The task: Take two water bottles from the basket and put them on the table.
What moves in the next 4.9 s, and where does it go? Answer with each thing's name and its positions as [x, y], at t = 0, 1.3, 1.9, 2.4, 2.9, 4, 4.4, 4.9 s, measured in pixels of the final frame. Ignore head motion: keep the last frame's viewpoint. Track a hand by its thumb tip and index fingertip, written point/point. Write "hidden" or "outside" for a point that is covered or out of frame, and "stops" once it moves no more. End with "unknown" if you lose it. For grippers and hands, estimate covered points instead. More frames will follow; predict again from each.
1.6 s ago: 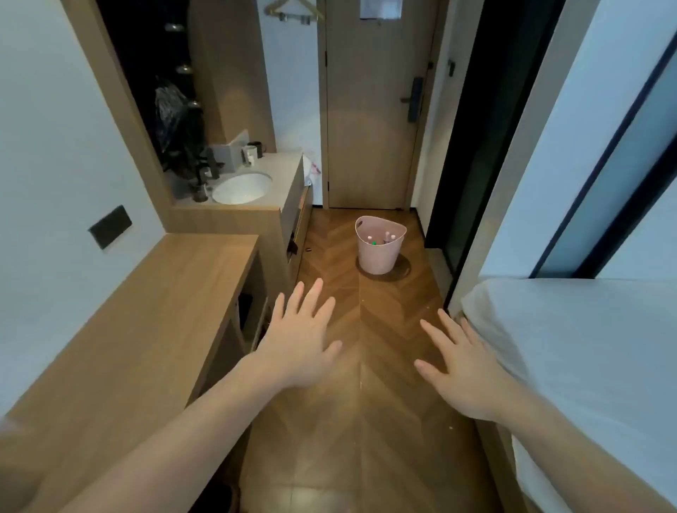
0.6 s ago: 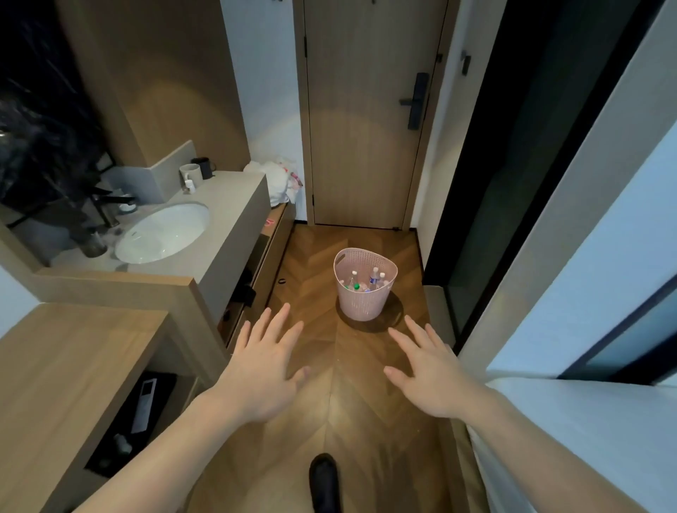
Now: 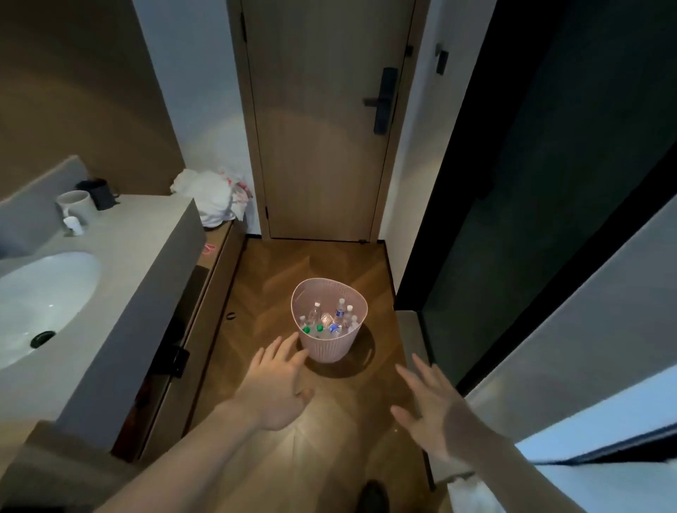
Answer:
clear water bottle with green cap: [310, 327] [310, 327] [314, 325] [313, 280] [286, 245] outside hidden hidden
clear water bottle with green cap: [320, 330] [320, 330] [323, 328] [335, 286] [318, 252] outside hidden hidden
left hand: [318, 384]/[311, 341] [308, 298]/[308, 297] [308, 327]/[307, 328] [311, 278]/[309, 280] [287, 245]/[279, 249] outside unknown
right hand: [385, 399]/[396, 356] [333, 301]/[330, 303] [320, 334]/[318, 329] [335, 291]/[336, 284] [319, 250]/[314, 246] outside unknown

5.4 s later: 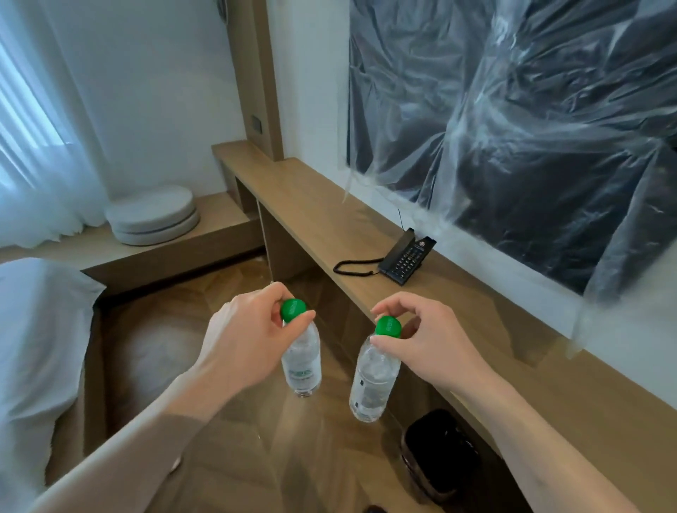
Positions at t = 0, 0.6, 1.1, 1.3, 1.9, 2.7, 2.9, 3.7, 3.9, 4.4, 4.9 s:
clear water bottle with green cap: [300, 352] [263, 202] [218, 173] [207, 157] [222, 132] [253, 129] [258, 125] [274, 122] [271, 124] [260, 126] [252, 117]
clear water bottle with green cap: [376, 372] [312, 219] [270, 181] [255, 169] [260, 152] [275, 137] [275, 135] [285, 132] [285, 137] [280, 140] [274, 130]
left hand: [315, 311]/[293, 314] [265, 198]/[253, 201] [225, 167]/[212, 170] [219, 160]/[207, 162] [231, 137]/[223, 137] [261, 136]/[256, 136] [268, 134]/[265, 133] [286, 130]/[284, 129] [283, 133]/[281, 132] [272, 136]/[270, 135] [264, 127]/[268, 126]
right hand: [371, 338]/[375, 317] [307, 212]/[309, 198] [271, 175]/[270, 165] [258, 167]/[258, 157] [262, 152]/[262, 144] [280, 141]/[280, 135] [281, 140]/[282, 135] [291, 134]/[292, 132] [290, 140]/[291, 137] [285, 143]/[287, 141] [272, 135]/[283, 132]

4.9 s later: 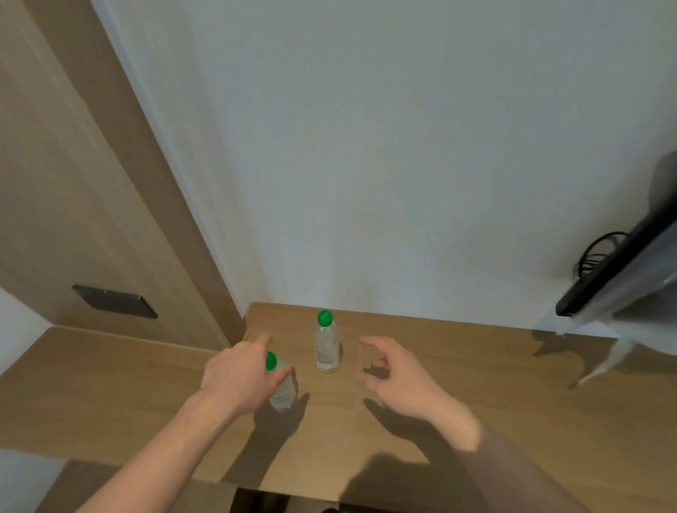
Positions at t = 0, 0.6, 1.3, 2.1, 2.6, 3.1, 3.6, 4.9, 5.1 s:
clear water bottle with green cap: [279, 385] [543, 468] hidden hidden hidden hidden hidden hidden hidden
left hand: [293, 361]/[273, 334] outside outside unknown
right hand: [359, 373]/[360, 334] outside unknown

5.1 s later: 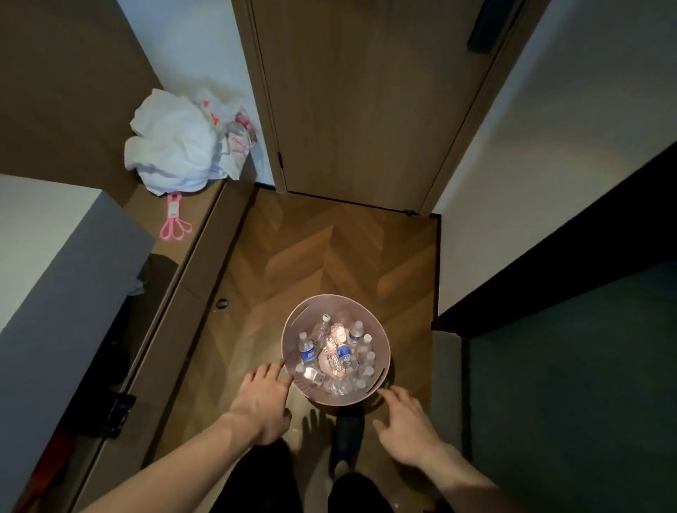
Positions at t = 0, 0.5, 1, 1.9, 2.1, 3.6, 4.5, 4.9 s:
red-label water bottle with white cap: [324, 381] [324, 381] [324, 381] [312, 367] [295, 351] outside hidden hidden
blue-label water bottle with white cap: [307, 350] [307, 350] [307, 350] [327, 345] [337, 334] outside hidden hidden
left hand: [292, 408]/[294, 363] [314, 374]/[313, 353] [298, 371]/[304, 352] [313, 377]/[312, 363] [297, 355]/[299, 339] unknown
right hand: [374, 418]/[378, 384] [358, 373]/[360, 356] [326, 345]/[326, 337] [330, 354]/[330, 352] [342, 341]/[343, 338] outside unknown

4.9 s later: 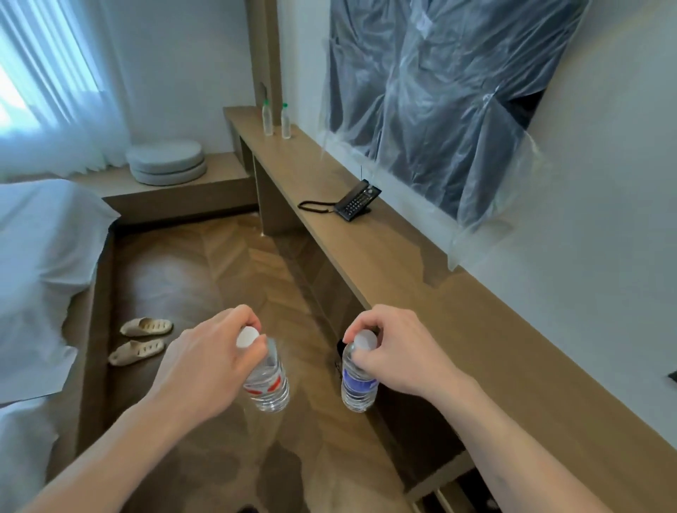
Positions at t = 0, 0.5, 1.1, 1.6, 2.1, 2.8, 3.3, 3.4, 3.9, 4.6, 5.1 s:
red-label water bottle with white cap: [264, 374] [211, 235] [227, 175] [211, 130] [198, 106] [238, 96] [258, 103] [261, 104] [262, 100] [246, 82] hidden
blue-label water bottle with white cap: [360, 376] [276, 244] [269, 179] [253, 129] [231, 107] [261, 102] [271, 101] [271, 100] [271, 101] [255, 87] hidden
left hand: [265, 334]/[253, 337] [223, 213]/[212, 217] [235, 159]/[226, 163] [215, 117]/[208, 124] [206, 100]/[200, 102] [244, 94]/[241, 95] [266, 105]/[262, 105] [268, 107]/[265, 107] [270, 103]/[268, 107] [254, 101]/[264, 100] [226, 124]/[241, 119]
right hand: [361, 352]/[348, 347] [283, 237]/[283, 226] [272, 180]/[273, 169] [254, 132]/[254, 123] [238, 112]/[239, 106] [265, 112]/[265, 107] [276, 111]/[277, 108] [277, 112]/[278, 109] [279, 114]/[283, 113] [247, 112]/[262, 106] [203, 130]/[211, 133]

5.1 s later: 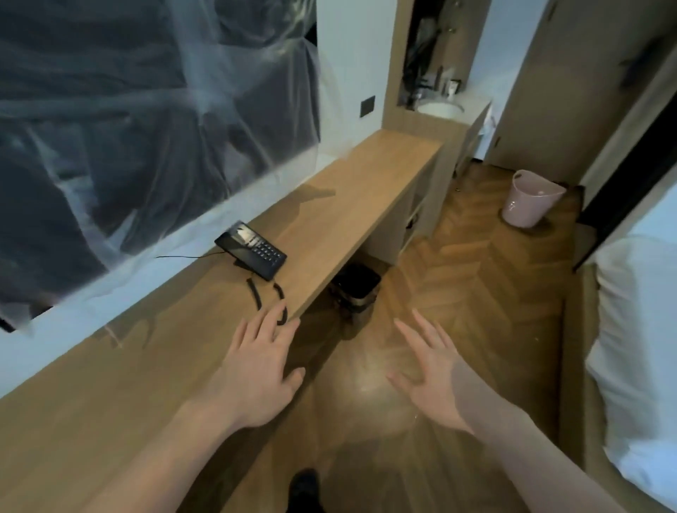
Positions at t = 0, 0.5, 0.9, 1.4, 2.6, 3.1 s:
left hand: [309, 358]/[300, 304] [400, 244]/[396, 213] [423, 201]/[424, 180] [481, 156]/[481, 138] [518, 113]/[523, 104] [549, 106]/[551, 99]
right hand: [386, 363]/[397, 312] [452, 266]/[464, 236] [473, 218]/[490, 198] [519, 174]/[531, 159] [547, 126]/[560, 120] [577, 116]/[586, 111]

